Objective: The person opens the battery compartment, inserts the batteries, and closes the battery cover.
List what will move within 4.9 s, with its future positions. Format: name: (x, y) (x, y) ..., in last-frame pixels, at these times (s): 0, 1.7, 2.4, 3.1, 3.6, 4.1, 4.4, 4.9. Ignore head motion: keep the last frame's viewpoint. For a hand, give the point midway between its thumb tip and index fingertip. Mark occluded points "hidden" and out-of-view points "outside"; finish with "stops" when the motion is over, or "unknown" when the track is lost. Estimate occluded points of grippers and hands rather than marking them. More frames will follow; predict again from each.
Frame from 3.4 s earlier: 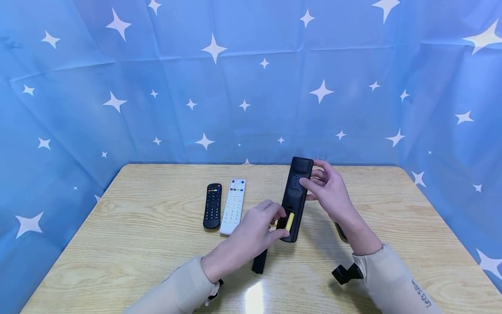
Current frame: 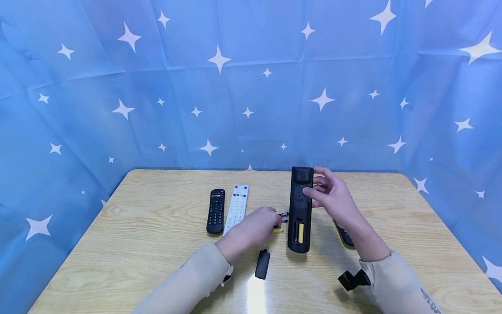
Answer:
yellow battery: (277, 230) (278, 224) (275, 222) (280, 224) (286, 229) stops
left hand: (282, 228) (284, 223) (282, 223) (285, 226) (290, 230) (293, 229) (296, 223) (297, 226)

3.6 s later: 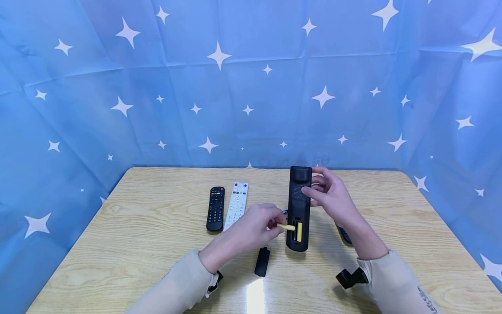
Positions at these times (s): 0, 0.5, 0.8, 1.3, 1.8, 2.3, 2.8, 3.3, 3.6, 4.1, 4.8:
large black remote control: (299, 208) (297, 209) (295, 209) (294, 209) (294, 207) (294, 206) (294, 205) (293, 205) (291, 205) stops
yellow battery: (300, 232) (297, 233) (296, 233) (294, 233) (293, 231) (293, 230) (293, 230) (292, 230) (291, 229) stops
left hand: (290, 228) (294, 227) (296, 222) (297, 224) (299, 224) (295, 214) stops
right hand: (311, 178) (309, 179) (307, 179) (306, 179) (306, 178) (307, 177) (307, 176) (306, 177) (304, 177) stops

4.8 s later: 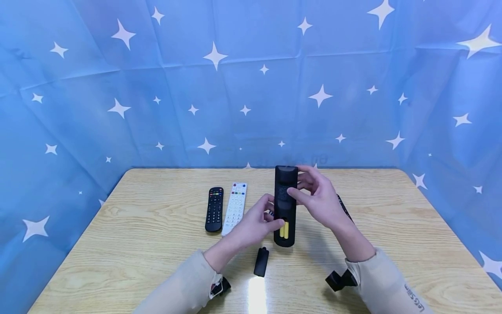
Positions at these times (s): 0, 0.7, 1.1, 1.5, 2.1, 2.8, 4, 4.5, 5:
large black remote control: (285, 206) (291, 207) (295, 206) (298, 209) (297, 211) (296, 212) (289, 209) stops
yellow battery: (286, 230) (291, 231) (295, 230) (298, 233) (297, 237) (296, 237) hidden hidden hidden
yellow battery: (282, 229) (286, 229) (290, 229) (293, 232) (292, 235) (291, 236) hidden hidden hidden
black battery cover: (261, 263) (261, 263) (261, 263) (263, 263) (264, 264) (276, 256) (285, 239) stops
left hand: (290, 212) (284, 235) (270, 253) (271, 256) (272, 260) (285, 250) (293, 231) stops
right hand: (298, 177) (303, 177) (309, 179) (312, 180) (310, 182) (309, 184) (302, 179) stops

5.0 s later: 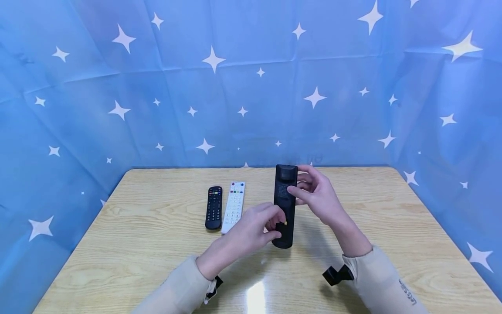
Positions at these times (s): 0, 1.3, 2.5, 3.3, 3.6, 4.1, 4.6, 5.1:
left hand: (289, 229) (288, 221) (283, 215) (290, 221) (288, 218) (284, 216) (282, 212) (285, 212)
right hand: (297, 178) (297, 176) (296, 177) (295, 178) (294, 178) (290, 180) (284, 183) (283, 183)

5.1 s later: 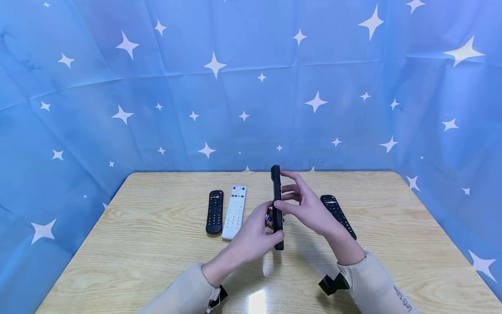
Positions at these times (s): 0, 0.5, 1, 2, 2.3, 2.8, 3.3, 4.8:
large black remote control: (278, 208) (289, 205) (301, 210) (312, 222) stops
white remote control: (235, 213) (235, 213) (235, 213) (235, 213) (235, 213) (235, 213) (237, 213) (249, 210)
left hand: (285, 216) (283, 217) (274, 213) (259, 209) (256, 210) (251, 210) (249, 209) (257, 201)
right hand: (284, 188) (292, 185) (301, 190) (309, 204) (310, 205) (310, 203) (305, 201) (296, 208)

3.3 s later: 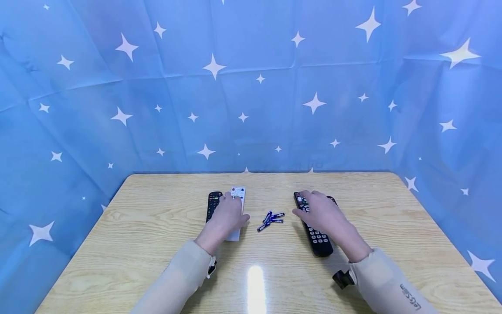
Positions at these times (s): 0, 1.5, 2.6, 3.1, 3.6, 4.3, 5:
white remote control: (236, 214) (248, 211) (259, 213) (262, 210) (263, 207) (260, 205) (259, 202)
left hand: (248, 210) (256, 202) (267, 206) (269, 203) (268, 200) (266, 192) (258, 186)
right hand: (303, 202) (295, 208) (281, 214) (274, 215) (270, 213) stops

